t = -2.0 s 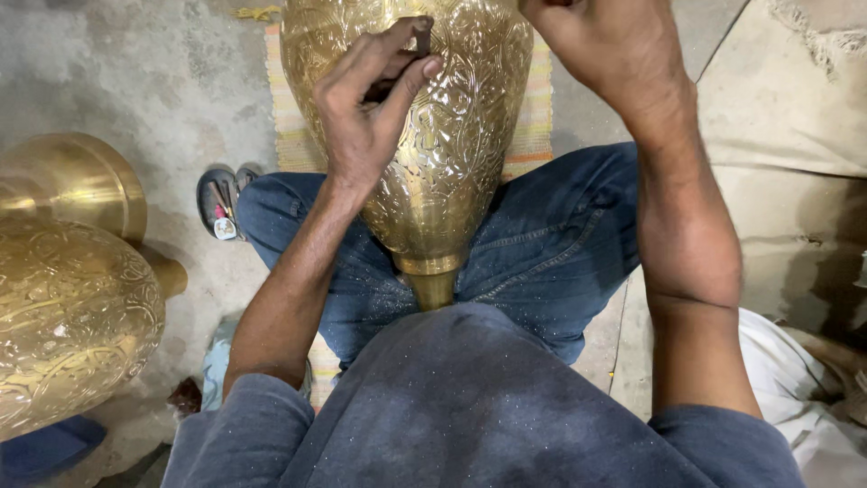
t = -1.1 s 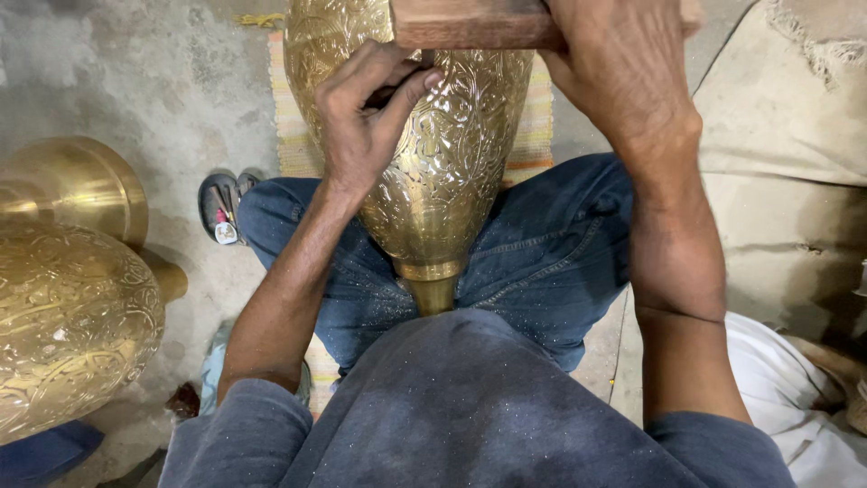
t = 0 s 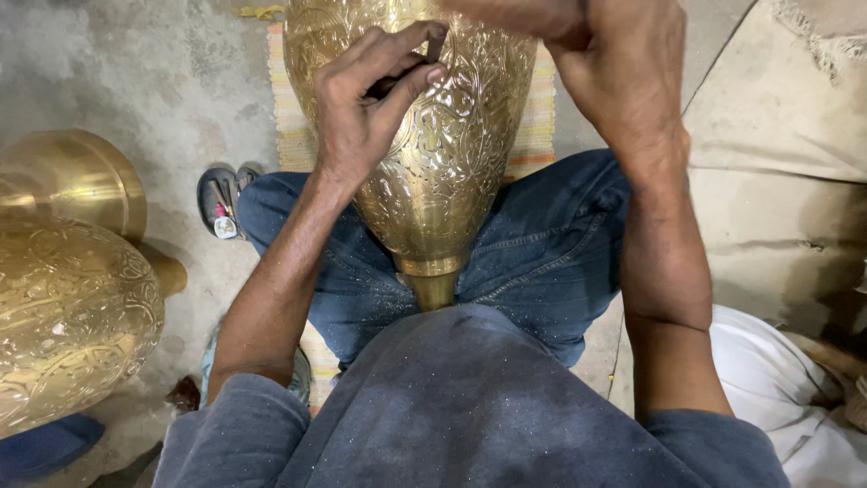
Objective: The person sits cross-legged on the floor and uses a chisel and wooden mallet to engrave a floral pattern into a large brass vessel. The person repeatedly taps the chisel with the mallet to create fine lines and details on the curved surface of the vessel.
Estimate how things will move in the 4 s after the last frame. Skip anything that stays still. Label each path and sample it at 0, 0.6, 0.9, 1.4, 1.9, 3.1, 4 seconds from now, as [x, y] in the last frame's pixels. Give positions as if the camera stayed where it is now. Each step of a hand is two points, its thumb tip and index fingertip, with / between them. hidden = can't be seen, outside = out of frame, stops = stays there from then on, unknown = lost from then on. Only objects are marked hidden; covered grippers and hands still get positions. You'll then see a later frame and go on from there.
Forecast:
wooden mallet: [535, 14] [576, 21] [553, 24] [612, 23] [566, 30] hidden [524, 62]
right hand: [558, 33]/[564, 5] [548, 31]/[571, 10] [544, 33]/[563, 32] [564, 11]/[592, 16] [563, 29]/[570, 15] unknown

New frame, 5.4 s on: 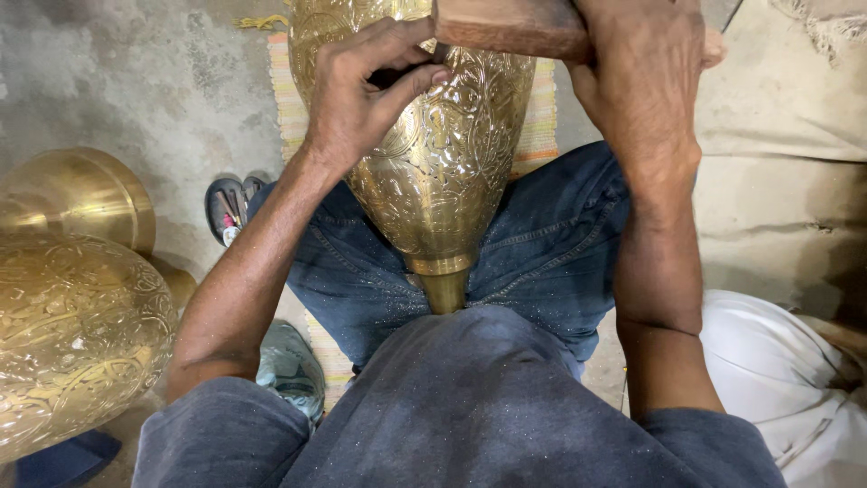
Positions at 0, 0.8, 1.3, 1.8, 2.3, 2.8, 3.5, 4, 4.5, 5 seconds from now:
small metal chisel: [440, 53] [442, 50] [443, 50] [444, 52] [446, 53] [447, 53] [448, 57] [445, 64] [441, 69] [405, 28]
wooden mallet: [542, 30] [539, 23] [608, 17] [594, 25] [591, 27] [565, 28] [559, 35] [520, 53] stops
left hand: [441, 78]/[439, 31] [439, 80]/[435, 31] [440, 80]/[434, 36] [440, 83]/[436, 37] [440, 83]/[439, 38] [440, 84]/[439, 37] [440, 84]/[441, 39] [442, 86]/[440, 44] [442, 87]/[444, 48] [413, 45]/[402, 17]
right hand: [583, 42]/[585, 17] [580, 43]/[579, 21] [576, 22]/[589, 28] [575, 37]/[580, 30] [557, 37]/[571, 15] [558, 45]/[579, 25] [566, 59]/[575, 22] [562, 78]/[577, 24] [565, 74]/[570, 56] [552, 89]/[562, 73]

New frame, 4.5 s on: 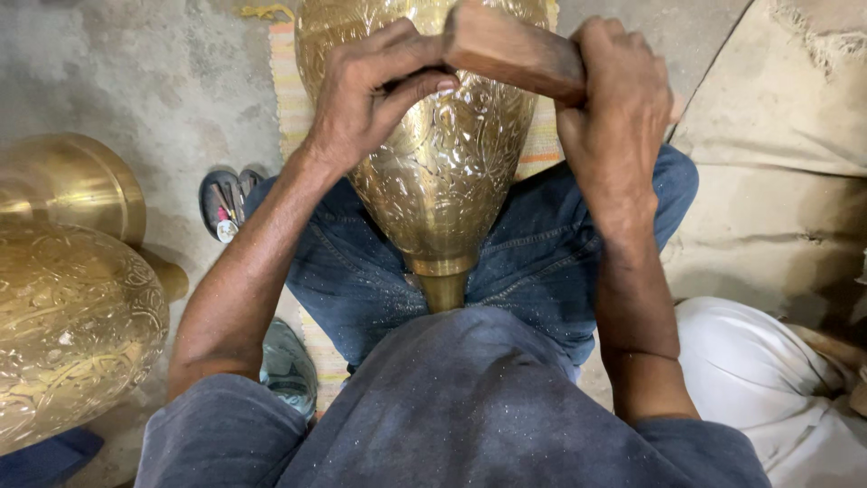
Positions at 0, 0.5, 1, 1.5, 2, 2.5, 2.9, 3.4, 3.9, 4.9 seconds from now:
small metal chisel: [450, 69] [415, 26] [460, 52] [461, 49] [459, 52] [462, 49] [458, 53] [459, 51] stops
wooden mallet: [528, 57] [529, 62] [571, 42] [598, 51] [543, 47] [621, 50] [541, 52] [542, 45] [640, 66] [628, 59]
left hand: [451, 87]/[454, 48] [422, 43]/[412, 14] [451, 80]/[462, 38] [450, 80]/[458, 38] [450, 80]/[457, 42] [450, 80]/[460, 39] stops
right hand: [573, 79]/[580, 61] [556, 93]/[568, 78] [596, 80]/[611, 43] [575, 64]/[586, 66] [572, 74]/[595, 72] [581, 78]/[588, 52] [584, 74]/[594, 54] [572, 63]/[586, 60] [610, 28]/[640, 43] [588, 46]/[612, 56]

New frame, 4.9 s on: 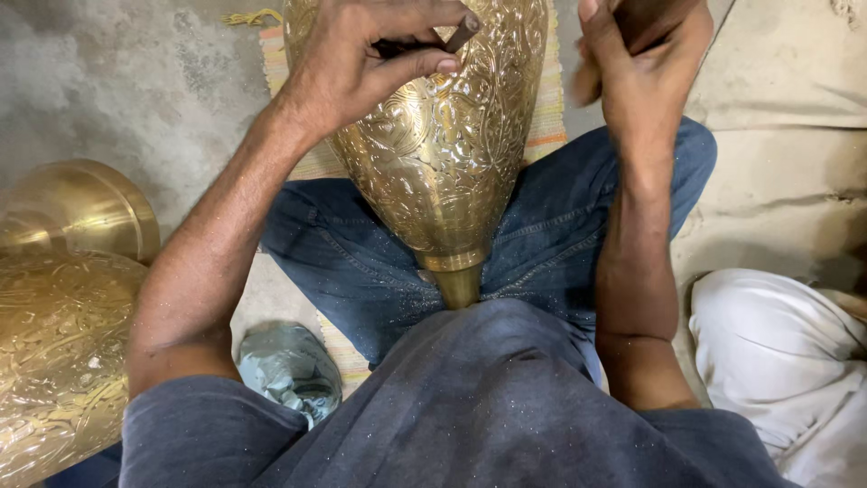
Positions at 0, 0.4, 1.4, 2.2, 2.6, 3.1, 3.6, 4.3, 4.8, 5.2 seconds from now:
small metal chisel: [461, 35] [459, 44] [468, 47] [465, 58] [455, 49] [337, 3] [314, 82] [356, 58] [355, 121] [370, 157]
wooden mallet: [634, 27] [538, 31] [551, 54] [540, 77] [644, 39] [609, 8] [578, 23] [567, 18] [566, 6] outside
large engraved brass vessel: [427, 119] [427, 119] [427, 119] [427, 119] [427, 119] [427, 119] [428, 101] [427, 106] [429, 120] [428, 126]
left hand: [445, 69]/[457, 21] [450, 72]/[459, 21] [449, 76]/[466, 29] [450, 80]/[469, 32] [446, 81]/[452, 26] [362, 25]/outside [327, 83]/[303, 61] [374, 70]/[353, 42] [372, 131]/[351, 110] [387, 168]/[367, 144]
right hand: [590, 18]/[617, 26] [580, 54]/[591, 25] [578, 81]/[590, 73] [576, 104]/[589, 92] [619, 39]/[640, 34] [566, 68]/[591, 57] [545, 80]/[563, 58] [536, 67]/[557, 46] [531, 53]/[552, 30] [530, 57]/[551, 34]

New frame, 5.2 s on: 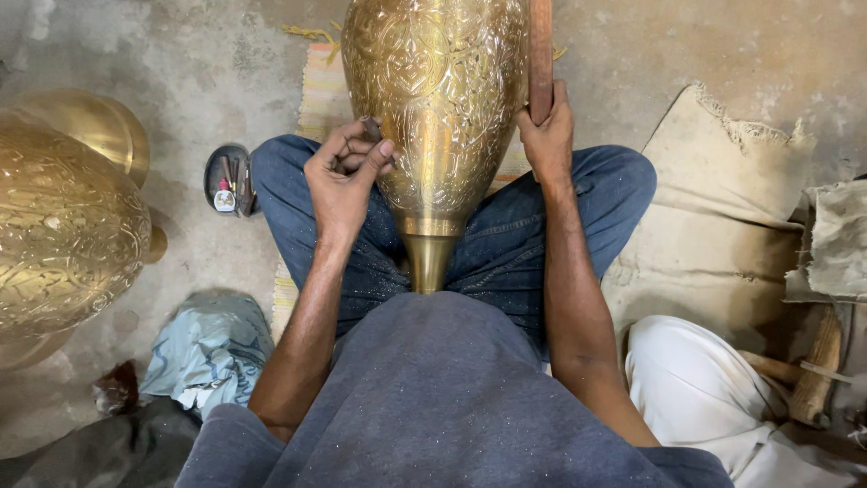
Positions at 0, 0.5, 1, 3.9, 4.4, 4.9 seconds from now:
small metal chisel: [375, 134] [376, 133] [441, 57] [457, 56] stops
wooden mallet: [540, 61] [540, 82] [550, 95] [554, 57] stops
left hand: [387, 146]/[375, 124] [389, 146]/[379, 125] [443, 80]/[436, 45] [451, 80]/[449, 53] stops
right hand: [517, 100]/[534, 88] [510, 112]/[524, 88] [525, 128]/[547, 108] [548, 63]/[560, 72] [562, 64]/[565, 64] [552, 58]/[563, 66]

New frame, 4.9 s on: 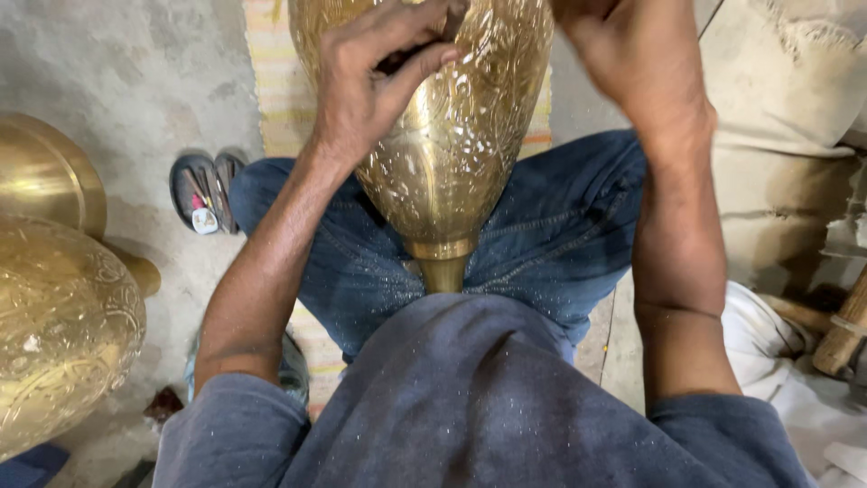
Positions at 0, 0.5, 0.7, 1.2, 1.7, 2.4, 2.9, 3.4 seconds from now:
wooden mallet: [583, 8] [628, 7] [588, 7] [538, 9] [667, 4] [566, 3] [553, 7] [540, 3]
right hand: [576, 8]/[592, 19] outside/[620, 29] [597, 8]/[599, 15] [593, 2]/[597, 22] outside [597, 16]/[604, 16] [597, 35]/[596, 19] [595, 30]/[604, 15]

